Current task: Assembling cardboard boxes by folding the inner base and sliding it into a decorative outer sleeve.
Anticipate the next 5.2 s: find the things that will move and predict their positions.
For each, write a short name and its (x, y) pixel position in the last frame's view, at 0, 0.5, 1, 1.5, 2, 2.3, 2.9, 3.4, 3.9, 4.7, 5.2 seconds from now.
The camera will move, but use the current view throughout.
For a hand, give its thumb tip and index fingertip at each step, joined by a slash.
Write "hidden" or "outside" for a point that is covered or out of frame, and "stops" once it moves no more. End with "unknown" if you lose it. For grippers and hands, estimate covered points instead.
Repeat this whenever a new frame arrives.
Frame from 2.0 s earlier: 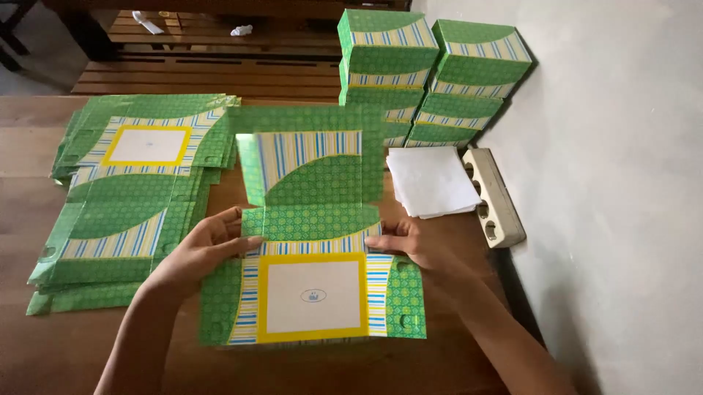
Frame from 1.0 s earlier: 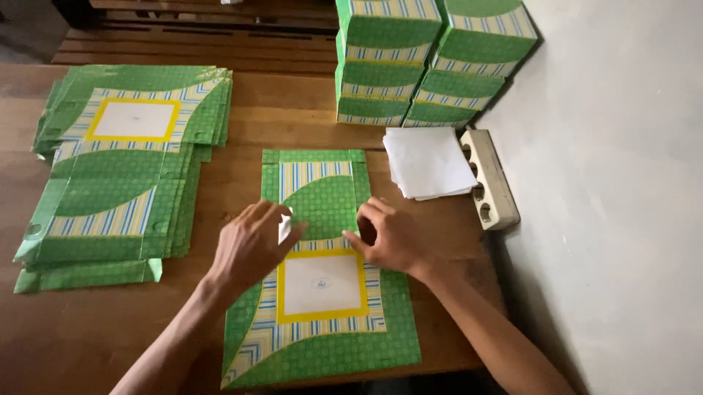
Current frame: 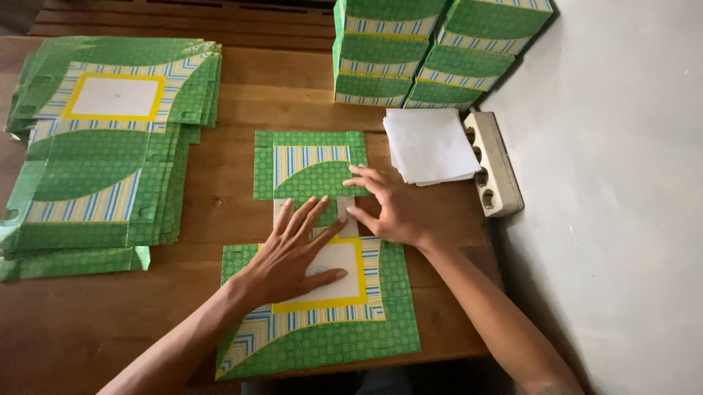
left hand: (346, 275)/(348, 223) (344, 274)/(347, 223) (343, 275)/(347, 224) (339, 267)/(334, 207) (279, 210)/(288, 174) (274, 207)/(275, 181) (276, 203)/(275, 178) (286, 248)/(282, 183) (284, 223)/(279, 177) (285, 252)/(281, 183) (295, 244)/(280, 184)
right hand: (347, 210)/(346, 186) (351, 203)/(347, 183) (352, 233)/(344, 186) (354, 190)/(343, 186) (330, 222)/(296, 202) (301, 238)/(285, 215) (301, 238)/(285, 214) (302, 239)/(287, 214) (301, 239)/(285, 214) (301, 242)/(287, 215) (366, 200)/(353, 183)

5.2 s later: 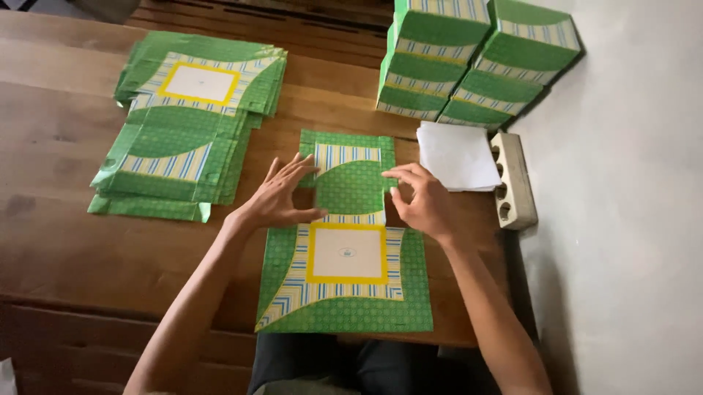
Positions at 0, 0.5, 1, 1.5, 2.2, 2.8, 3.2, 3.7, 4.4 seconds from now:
green patterned cardboard box blank: (347, 224) (350, 224) (362, 211) (355, 205) (350, 231) (338, 217) (336, 217) (343, 212) (342, 217)
left hand: (326, 221)/(320, 170) (313, 224)/(295, 193) (310, 211)/(307, 188) (316, 213)/(323, 188) (318, 240)/(339, 230) (307, 237)/(314, 234) (298, 241)/(318, 239) (341, 289)/(337, 226) (393, 332)/(372, 256)
right hand: (392, 191)/(382, 175) (390, 207)/(395, 200) (411, 180)/(408, 180) (421, 177)/(415, 169) (414, 221)/(404, 227) (375, 211)/(374, 221) (399, 196)/(396, 185) (418, 244)/(421, 229) (427, 276)/(425, 258)

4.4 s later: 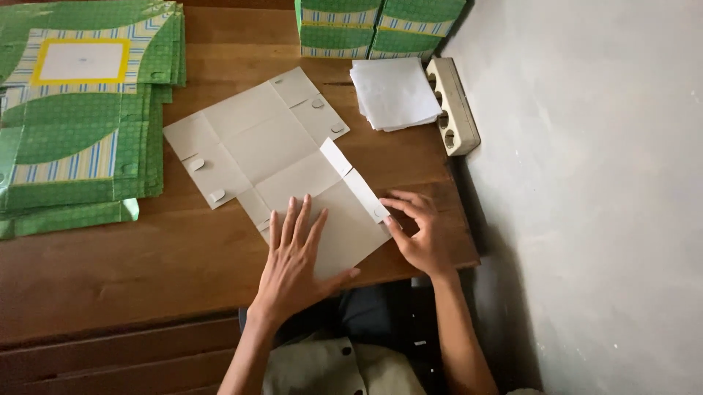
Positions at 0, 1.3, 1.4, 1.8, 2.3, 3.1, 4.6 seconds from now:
green patterned cardboard box blank: (288, 179) (303, 222) (303, 224) (303, 222) (294, 219) stops
left hand: (362, 279)/(328, 212) (338, 269)/(330, 239) (347, 276)/(345, 231) (346, 268)/(354, 218) (314, 192)/(310, 137) (306, 191)/(309, 155) (305, 191)/(309, 155)
right hand: (386, 219)/(381, 201) (397, 210)/(390, 207) (389, 207)/(383, 197) (371, 183)/(374, 172) (330, 167)/(327, 166) (318, 160)/(318, 145) (315, 159)/(311, 136)

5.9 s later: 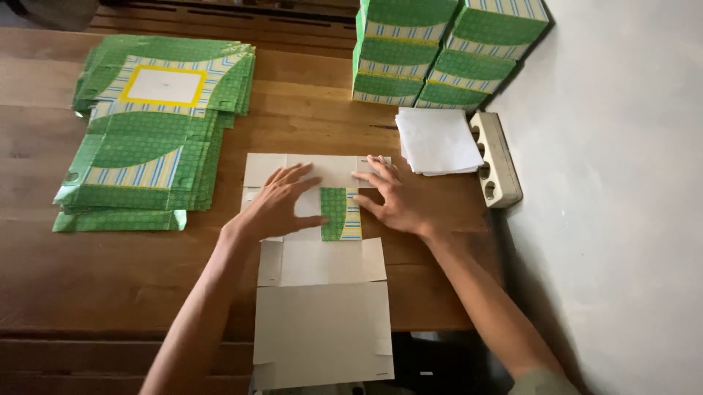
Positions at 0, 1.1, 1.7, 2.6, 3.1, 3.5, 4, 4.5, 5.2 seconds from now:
green patterned cardboard box blank: (321, 258) (322, 265) (322, 264) (338, 255) stops
left hand: (327, 223)/(323, 181) (296, 264)/(236, 226) (299, 264)/(241, 225) (299, 208)/(307, 200) (302, 198)/(300, 177) (305, 230)/(306, 177) (309, 243)/(306, 174) (305, 197)/(302, 170) (305, 249)/(305, 170)
right hand: (354, 201)/(354, 178) (356, 233)/(351, 181) (357, 198)/(351, 178) (357, 219)/(326, 201) stops

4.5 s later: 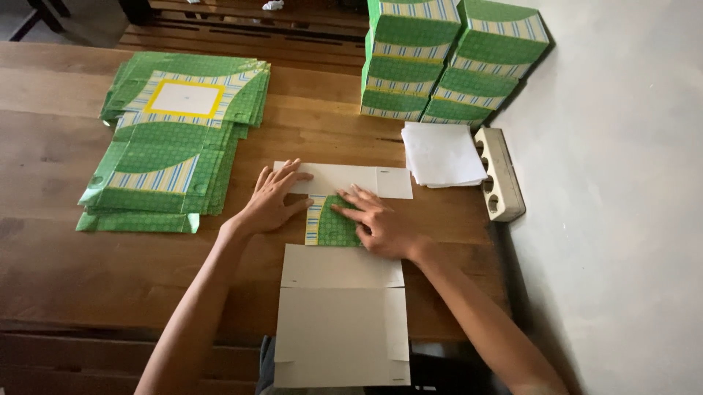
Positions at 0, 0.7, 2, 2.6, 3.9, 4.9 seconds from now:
green patterned cardboard box blank: (343, 262) (342, 265) (342, 262) (343, 267) (345, 218) (329, 245)
left hand: (312, 206)/(311, 179) (311, 255)/(313, 179) (311, 201)/(304, 167) (309, 230)/(312, 194) (290, 168)/(300, 176) (328, 202)/(326, 202)
right hand: (359, 226)/(332, 209) (357, 227)/(332, 211) (358, 226)/(331, 210) (359, 209)/(342, 186) (416, 188)/(411, 187) (345, 229)/(366, 209)

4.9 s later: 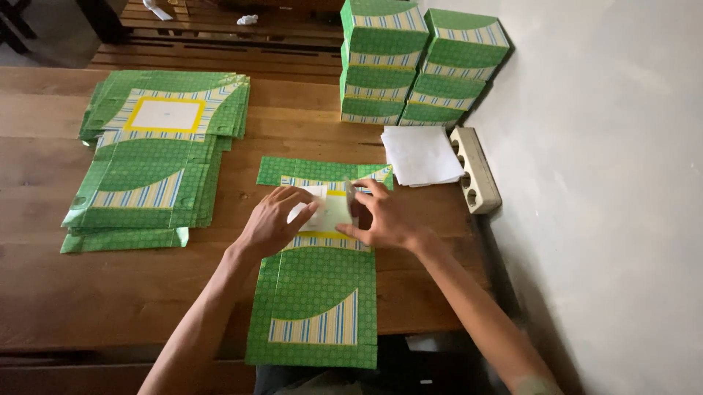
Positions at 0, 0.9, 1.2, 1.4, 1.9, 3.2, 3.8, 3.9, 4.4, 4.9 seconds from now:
left hand: (315, 206)/(314, 207) (331, 237)/(333, 212) (333, 240)/(331, 207) (334, 242)/(330, 208) (334, 241)/(330, 207) (333, 242)/(330, 208) (328, 237)/(330, 208) (306, 216)/(318, 196) (288, 217)/(289, 201) (287, 207)/(286, 190)
right hand: (334, 231)/(352, 210) (346, 202)/(348, 190) (346, 212)/(348, 193) (345, 228)/(346, 191) (347, 244)/(344, 189) (346, 229)/(345, 191) (346, 217)/(343, 189) (345, 208)/(343, 190) (344, 205)/(340, 191) (320, 230)/(294, 214)

